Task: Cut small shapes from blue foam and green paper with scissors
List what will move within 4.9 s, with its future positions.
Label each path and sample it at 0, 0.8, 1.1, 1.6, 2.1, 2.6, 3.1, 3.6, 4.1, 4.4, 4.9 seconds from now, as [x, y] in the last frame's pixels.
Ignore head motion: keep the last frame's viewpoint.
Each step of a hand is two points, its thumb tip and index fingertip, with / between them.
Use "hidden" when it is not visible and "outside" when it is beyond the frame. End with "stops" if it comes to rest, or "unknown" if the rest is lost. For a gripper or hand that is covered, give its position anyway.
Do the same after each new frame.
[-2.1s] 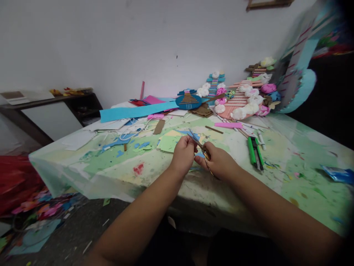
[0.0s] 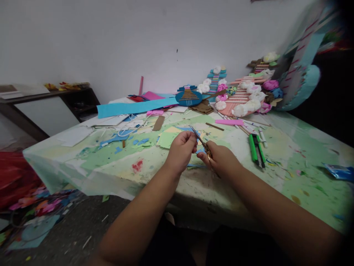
gold-handled scissors: [205, 146] [213, 141] [212, 143] [209, 146] [208, 147] [208, 147] [208, 147] [208, 148] [210, 147] [222, 136] [224, 135]
small blue foam piece: [195, 135] [198, 135] [198, 135] [197, 136] [197, 136] [195, 137] [197, 137] [197, 139] [198, 140] [203, 142] [205, 143]
left hand: [196, 135]/[197, 140] [200, 137]/[199, 133] [198, 136]/[198, 136] [200, 139]/[200, 143] [199, 141]/[200, 144] [199, 141]/[199, 145] [200, 144]/[200, 147] [199, 144]/[199, 148] [200, 141]/[200, 144] [204, 145]/[203, 141] [206, 147]/[209, 146]
right hand: [198, 153]/[205, 153] [204, 144]/[207, 148] [201, 149]/[207, 141] [200, 153]/[207, 149] [200, 154]/[208, 151] [201, 155]/[211, 151] [200, 156]/[209, 151] [199, 155]/[208, 152] [201, 151]/[210, 152] [205, 143]/[214, 141] [208, 143]/[215, 140]

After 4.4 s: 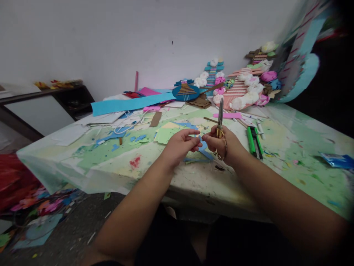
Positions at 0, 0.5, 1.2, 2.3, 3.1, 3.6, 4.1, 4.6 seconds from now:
gold-handled scissors: [220, 129] [222, 127] [221, 130] [205, 141] [203, 143] [202, 142] [204, 143] [207, 142]
small blue foam piece: [200, 136] [203, 137] [202, 139] [193, 135] [194, 132] [193, 131] [191, 133] [189, 137]
left hand: [201, 138]/[201, 135] [203, 140]/[206, 140] [202, 138]/[204, 145] [194, 132]/[192, 132] [194, 131]/[194, 140] [193, 130]/[195, 136] [191, 134]/[191, 139] [189, 137]/[188, 140]
right hand: [203, 136]/[211, 134] [206, 136]/[213, 133] [206, 139]/[213, 132] [195, 148]/[202, 141] [192, 151]/[202, 148] [191, 149]/[201, 148] [195, 150]/[204, 147] [197, 147]/[209, 147]

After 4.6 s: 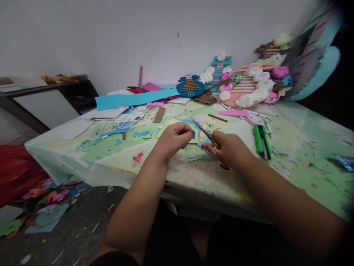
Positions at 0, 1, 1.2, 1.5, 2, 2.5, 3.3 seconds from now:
gold-handled scissors: [212, 140] [221, 128] [225, 126] [225, 126] [207, 139] stops
small blue foam piece: [194, 134] [206, 144] [208, 138] [202, 136] [196, 123] [192, 124] [196, 126]
left hand: [194, 134]/[193, 137] [210, 152]/[204, 147] [210, 145]/[207, 141] [205, 138]/[199, 137] [194, 125]/[197, 123] [195, 125]/[192, 127] [199, 129]/[199, 132]
right hand: [202, 145]/[214, 145] [212, 128]/[211, 137] [214, 126]/[213, 134] [213, 127]/[214, 134] [197, 146]/[207, 145] stops

